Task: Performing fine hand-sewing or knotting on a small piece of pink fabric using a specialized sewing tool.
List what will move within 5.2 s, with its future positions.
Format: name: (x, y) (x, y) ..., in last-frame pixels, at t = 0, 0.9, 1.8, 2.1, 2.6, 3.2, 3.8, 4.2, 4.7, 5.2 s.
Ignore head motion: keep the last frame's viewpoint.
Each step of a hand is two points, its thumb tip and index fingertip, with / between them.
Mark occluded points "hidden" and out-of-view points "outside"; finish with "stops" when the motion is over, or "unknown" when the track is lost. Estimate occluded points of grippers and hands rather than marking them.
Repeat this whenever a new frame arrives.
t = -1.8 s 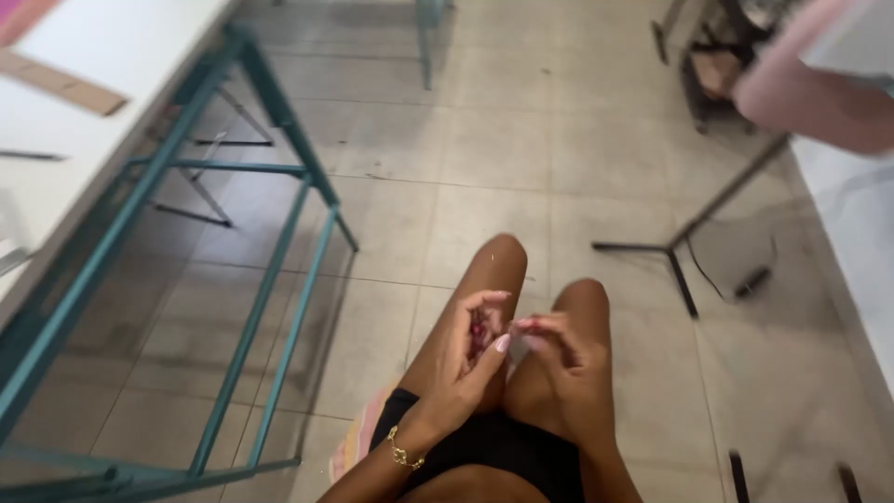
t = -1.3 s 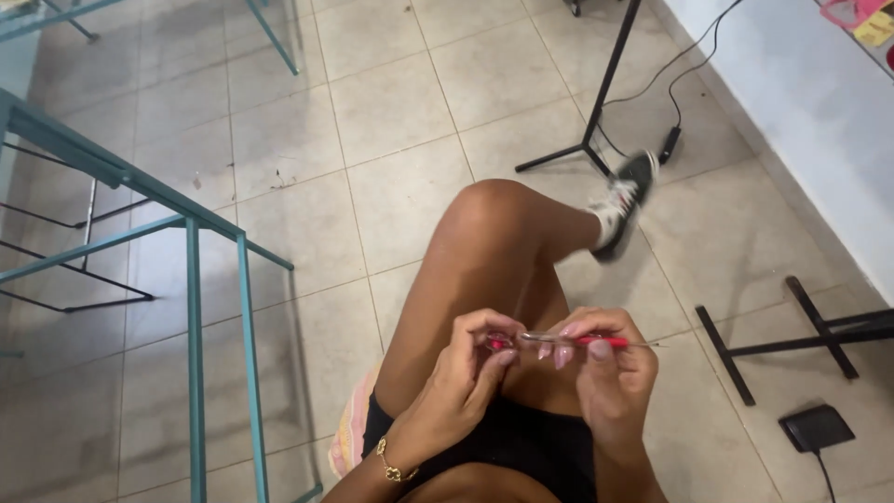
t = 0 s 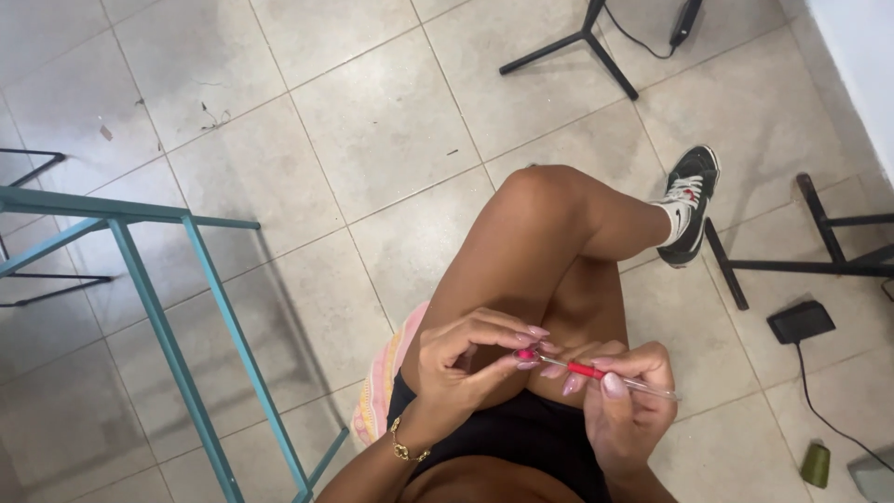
red seam ripper with clear cap: (602, 376) (594, 377) (622, 400) (618, 398) (606, 381) (610, 395) (641, 410) (616, 407) (635, 411) (636, 428)
small bobbin of pink thread: (527, 355) (547, 375) (549, 377) (550, 383) (550, 394) (551, 395) stops
left hand: (532, 359)/(526, 343) (552, 383)/(556, 363) (559, 385)/(549, 369) (557, 392)/(550, 374) (557, 402)/(557, 382) (564, 402)/(561, 382) (565, 399)/(564, 383) (574, 409)/(574, 390) (569, 405)/(564, 386) (572, 412)/(561, 392)
right hand: (607, 374)/(600, 370) (592, 380)/(586, 374) (631, 405)/(621, 395) (623, 405)/(616, 392) (613, 384)/(598, 380) (613, 398)/(595, 390) (651, 410)/(630, 406) (626, 413)/(611, 405) (649, 416)/(635, 411) (634, 428)/(634, 412)

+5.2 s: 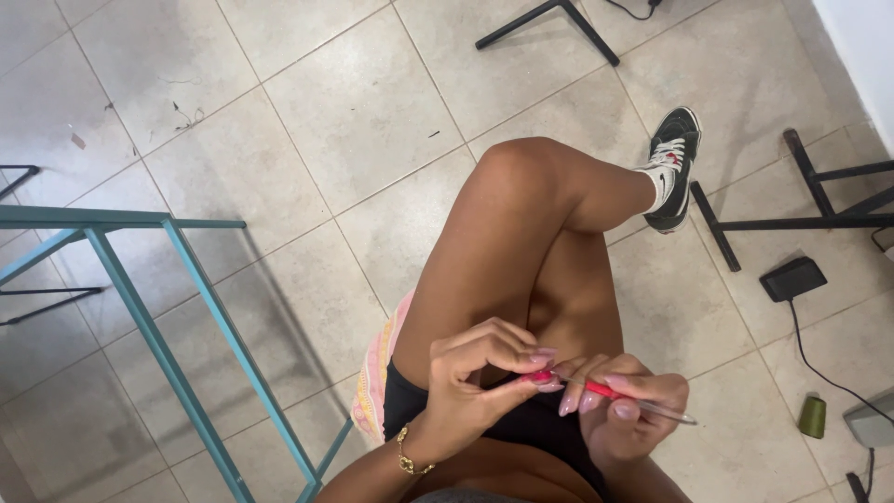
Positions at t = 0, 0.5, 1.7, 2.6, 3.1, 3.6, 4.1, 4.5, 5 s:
red seam ripper with clear cap: (619, 397) (604, 400) (626, 390) (592, 367) (650, 347) (629, 412) (652, 380) (655, 388) (627, 360)
small bobbin of pink thread: (539, 374) (546, 387) (545, 372) (551, 378) (547, 372) (538, 356) (548, 373) (550, 361) (548, 354)
scrap of pink thread: hidden hidden hidden hidden (573, 389) (560, 366) (579, 365) (587, 360) (587, 336)
left hand: (554, 386)/(543, 367) (562, 400)/(549, 378) (561, 379)/(551, 361) (564, 383)/(555, 370) (550, 374)/(555, 359) (535, 353)/(536, 341) (550, 381)/(546, 365) (555, 366)/(558, 350) (547, 353)/(556, 345)
right hand: (618, 397)/(616, 381) (605, 409)/(593, 397) (627, 388)/(617, 376) (600, 367)/(584, 362) (678, 339)/(644, 348) (548, 370)/(565, 367) (606, 352)/(601, 354) (614, 352)/(614, 352) (574, 345)/(578, 317)

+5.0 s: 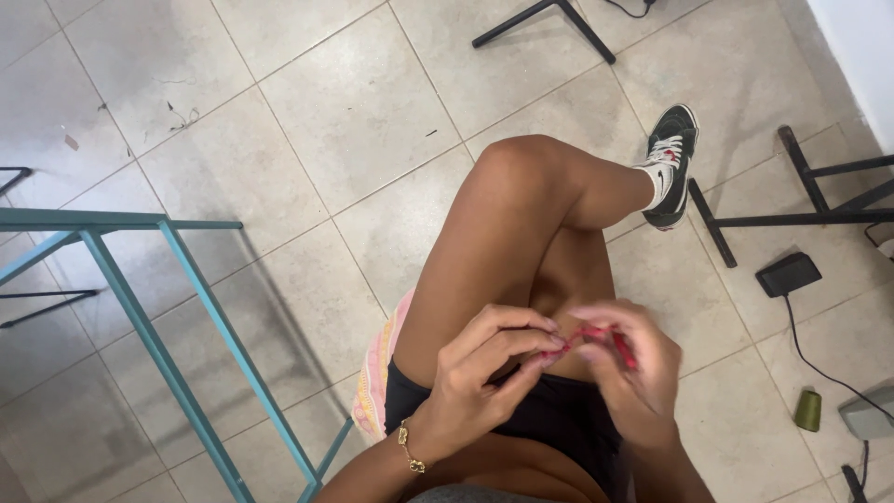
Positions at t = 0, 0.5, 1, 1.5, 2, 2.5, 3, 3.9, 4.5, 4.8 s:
red seam ripper with clear cap: (629, 358) (607, 355) (623, 358) (614, 347) (625, 362) (606, 359) (577, 378) (611, 360) (617, 363) (628, 366)
small bobbin of pink thread: (550, 352) (546, 344) (531, 332) (540, 337) (525, 321) (529, 321) (513, 319) (533, 328) (530, 326) (536, 337)
scrap of pink thread: (588, 334) (586, 334) (556, 328) (555, 317) (552, 320) (535, 285) (547, 308) (570, 349) (573, 351) (579, 356)
left hand: (549, 351)/(558, 344) (552, 350)/(553, 334) (533, 339)/(531, 311) (546, 340)/(547, 322) (530, 333)/(521, 312) (529, 339)/(518, 296) (522, 319)/(517, 303) (545, 352)/(527, 303) (542, 341)/(526, 307) (542, 353)/(541, 330)
right hand: (575, 343)/(579, 315) (560, 326)/(558, 330) (574, 324)/(565, 328) (557, 316)/(554, 321) (565, 320)/(569, 319) (531, 333)/(545, 301) (522, 338)/(528, 336) (566, 317)/(568, 318) (569, 320)/(571, 323) (578, 324)/(581, 325)

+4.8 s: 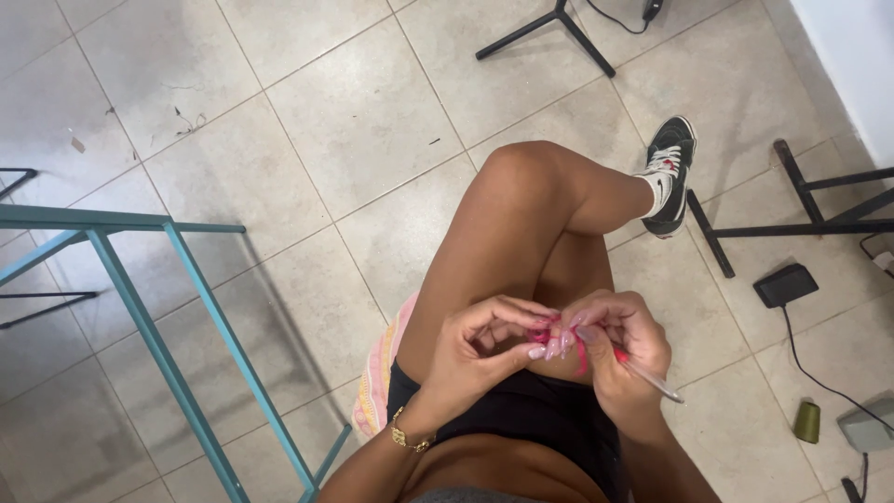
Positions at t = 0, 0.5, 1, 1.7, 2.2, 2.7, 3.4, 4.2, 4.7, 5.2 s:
red seam ripper with clear cap: (629, 363) (625, 361) (592, 383) (690, 341) (866, 149) outside outside (703, 191) (583, 297) (595, 302)
small bobbin of pink thread: (539, 335) (524, 343) (525, 334) (520, 323) (490, 314) (519, 289) (551, 254) (542, 290) (534, 325) (521, 332)
scrap of pink thread: (581, 354) (593, 340) (628, 328) (677, 312) (843, 137) (863, 84) outside (679, 100) stops
left hand: (545, 351)/(543, 328) (530, 359)/(524, 329) (538, 352)/(523, 327) (520, 336)/(527, 310) (490, 328)/(490, 284) (520, 303)/(523, 275) (556, 268)/(554, 249) (547, 304)/(546, 277) (545, 341)/(536, 311) (535, 351)/(516, 323)
right hand: (580, 322)/(583, 324) (559, 347)/(558, 323) (581, 309)/(543, 309) (654, 285)/(645, 289) (847, 133)/(838, 125) (888, 73)/(868, 74) outside (665, 179)/(640, 176) (561, 316)/(544, 316) (560, 312)/(553, 315)

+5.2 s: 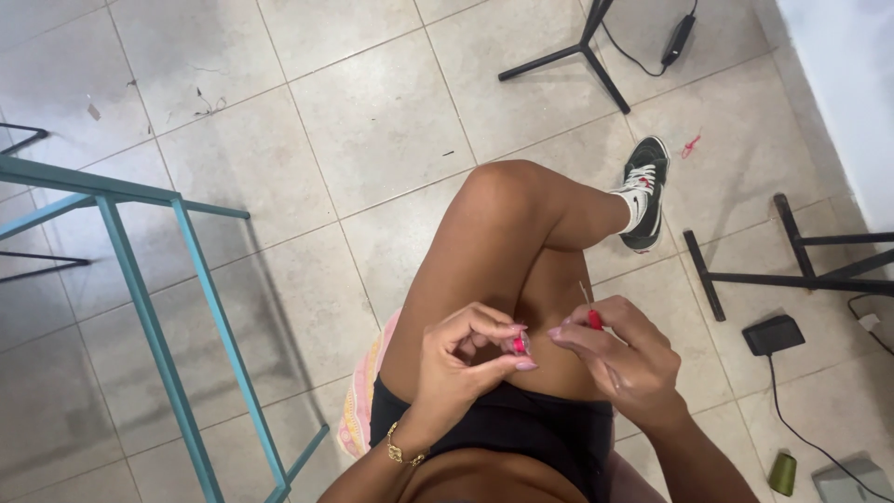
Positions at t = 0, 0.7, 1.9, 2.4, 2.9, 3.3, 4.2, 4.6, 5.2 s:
red seam ripper with clear cap: (596, 324) (605, 318) hidden hidden (623, 200) (778, 182) (544, 319) (579, 297) (543, 307)
small bobbin of pink thread: (521, 345) (520, 346) hidden hidden (456, 281) (487, 298) (498, 319) (503, 323) (494, 311)
right hand: (562, 330)/(555, 332) (580, 331)/(575, 332) unknown

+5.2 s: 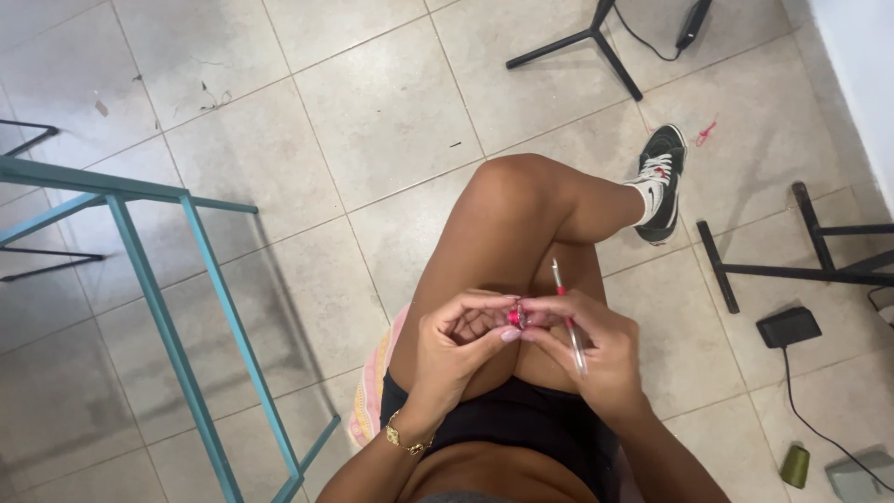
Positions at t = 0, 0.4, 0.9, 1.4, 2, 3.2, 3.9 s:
red seam ripper with clear cap: (567, 313) (603, 303) (659, 312) (609, 300) (734, 247) (590, 322) (627, 317)
small bobbin of pink thread: (515, 317) (524, 326) (506, 317) (529, 325) (534, 333) (531, 331) (527, 325)
left hand: (518, 333)/(513, 303) (527, 341)/(520, 317) (506, 326)/(500, 314) (528, 341)/(525, 310) (540, 350)/(524, 322) (537, 345)/(528, 318) (534, 341)/(523, 314)
right hand: (516, 339)/(524, 300) (552, 300)/(553, 297) (617, 293)/(616, 295) (573, 330)/(573, 287) (697, 230)/(692, 221) (555, 316)/(549, 318) (596, 289)/(592, 290)

